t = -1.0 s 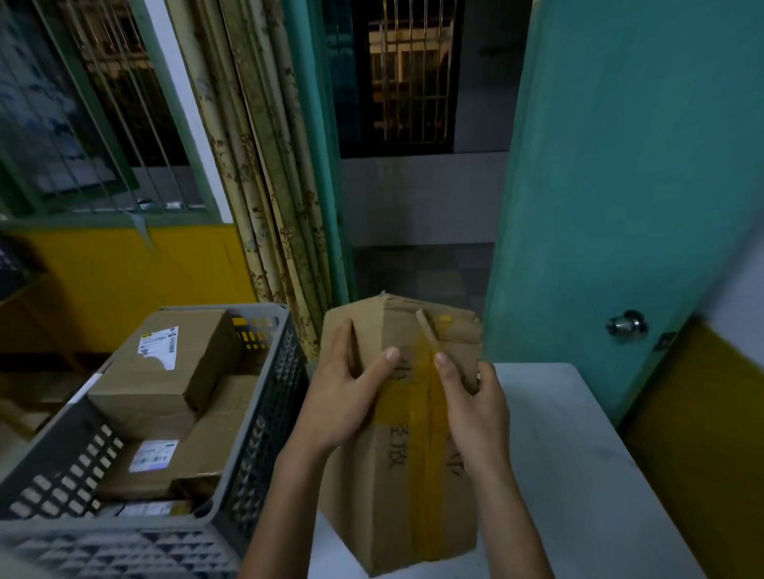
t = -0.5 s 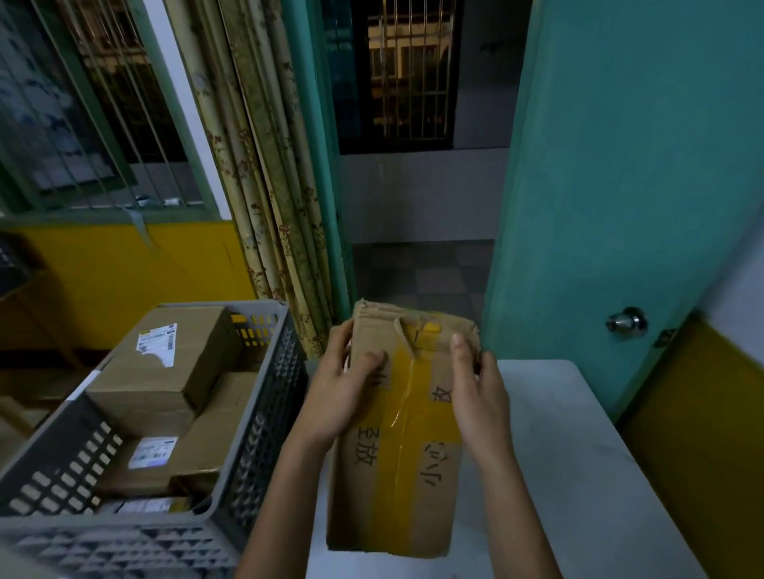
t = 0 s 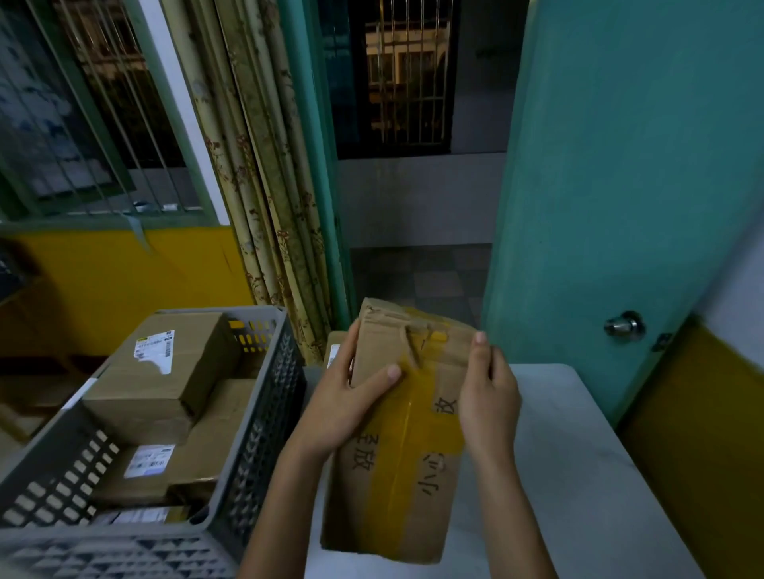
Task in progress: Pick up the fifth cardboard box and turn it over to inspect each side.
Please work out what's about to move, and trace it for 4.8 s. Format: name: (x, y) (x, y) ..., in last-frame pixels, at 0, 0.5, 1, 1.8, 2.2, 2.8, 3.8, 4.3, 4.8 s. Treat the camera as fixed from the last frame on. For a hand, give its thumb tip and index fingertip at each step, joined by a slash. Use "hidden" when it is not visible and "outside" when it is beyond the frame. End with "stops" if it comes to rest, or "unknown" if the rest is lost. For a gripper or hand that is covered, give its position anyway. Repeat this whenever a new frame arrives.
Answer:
cardboard box with yellow tape: (400, 430) (406, 401) (412, 361) (396, 373) (388, 370) (385, 359) (379, 370) (370, 383) (387, 383)
left hand: (401, 361)/(374, 314) (383, 356)/(356, 316) (378, 387)/(376, 347) (357, 370)/(339, 331) (348, 365)/(342, 349) (298, 371)/(308, 357) (377, 372)/(310, 375) (372, 379)/(296, 366) (353, 369)/(310, 352)
right hand: (482, 333)/(457, 360) (445, 355)/(453, 327) (439, 355)/(454, 318) (421, 359)/(432, 324) (422, 349)/(424, 317) (431, 361)/(469, 346) (430, 376)/(455, 347) (419, 373)/(442, 365) (438, 366)/(451, 365)

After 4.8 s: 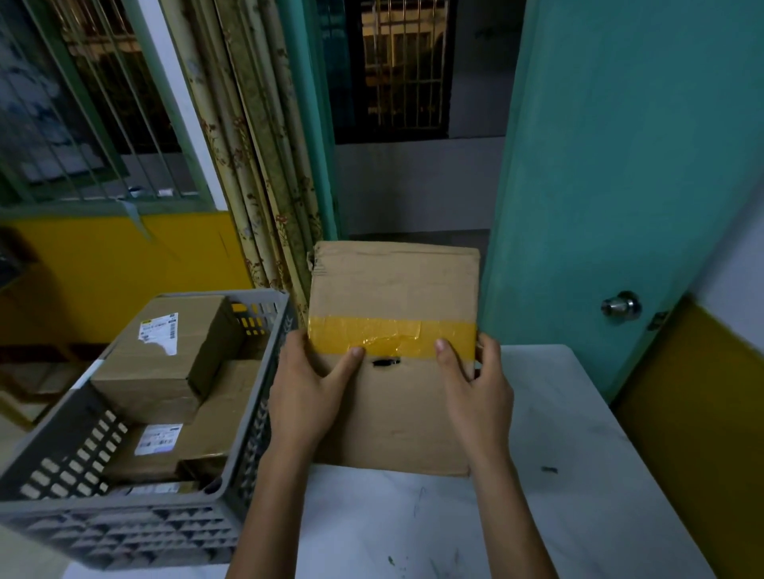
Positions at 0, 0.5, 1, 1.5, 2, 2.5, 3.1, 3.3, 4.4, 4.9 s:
cardboard box with yellow tape: (394, 357) (359, 343) (255, 345) (189, 371) (159, 396) (94, 401) (100, 403) (106, 411) (116, 412) (117, 412)
left hand: (361, 343)/(317, 329) (279, 324)/(282, 303) (163, 336)/(205, 334) (56, 350)/(125, 342) (27, 338)/(92, 331) outside (1, 416)/(17, 396) (24, 431)/(23, 408) (35, 402)/(43, 388) (33, 401)/(44, 392)
right hand: (444, 340)/(456, 340) (429, 319)/(431, 312) (331, 343)/(337, 330) (237, 379)/(271, 360) (257, 362)/(267, 344) (211, 336)/(199, 344) (169, 400)/(207, 364) (162, 412)/(212, 381) (177, 387)/(202, 372) (176, 387)/(210, 376)

